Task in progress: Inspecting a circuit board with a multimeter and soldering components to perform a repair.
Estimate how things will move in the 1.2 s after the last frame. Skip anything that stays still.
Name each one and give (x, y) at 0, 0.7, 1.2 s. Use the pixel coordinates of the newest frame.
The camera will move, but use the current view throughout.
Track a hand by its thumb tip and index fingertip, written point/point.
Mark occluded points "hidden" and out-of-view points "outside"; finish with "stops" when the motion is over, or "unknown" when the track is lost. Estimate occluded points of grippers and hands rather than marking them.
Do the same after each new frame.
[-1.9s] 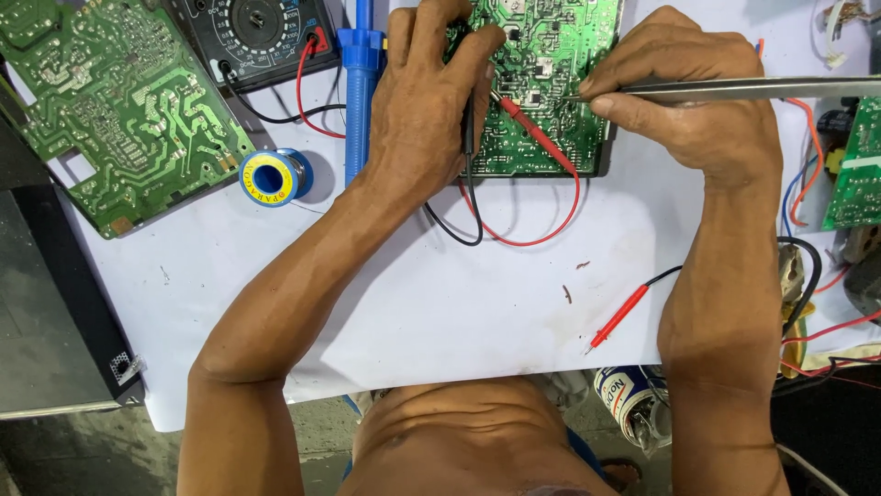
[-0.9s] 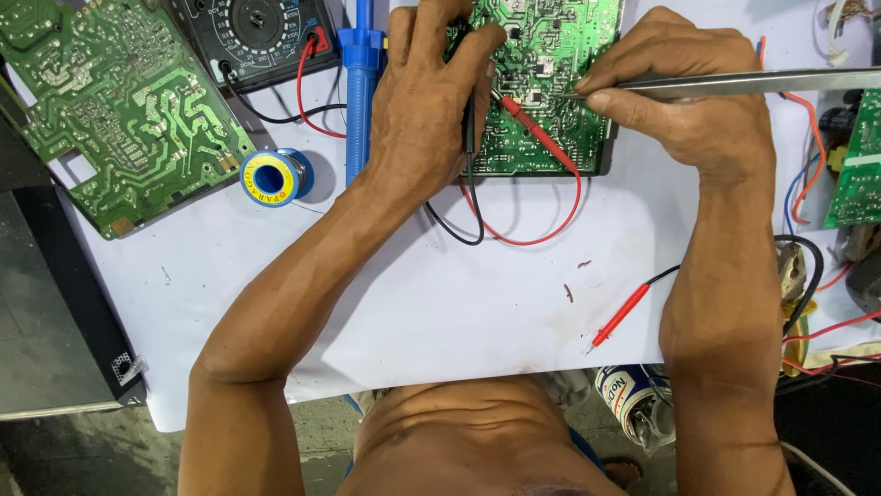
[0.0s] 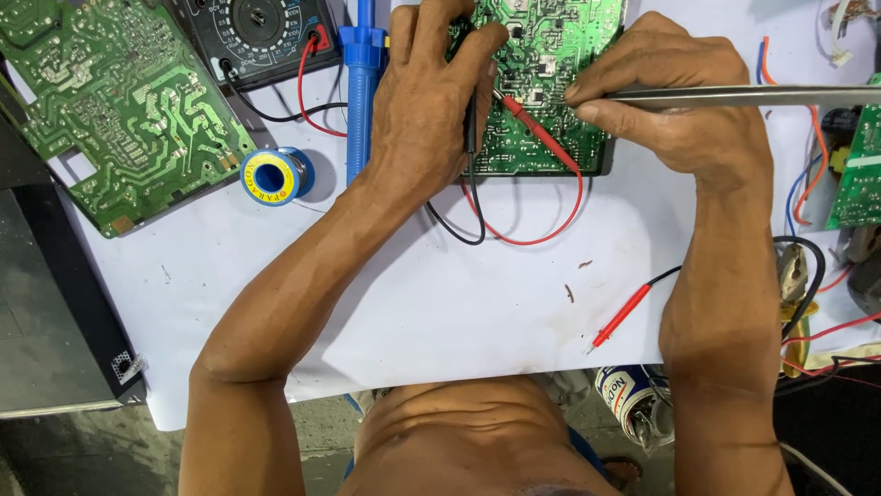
long metal tweezers: (728, 96) (725, 101) (712, 106)
right hand: (572, 111)/(578, 97) (568, 116)/(575, 103) (558, 125)/(559, 105)

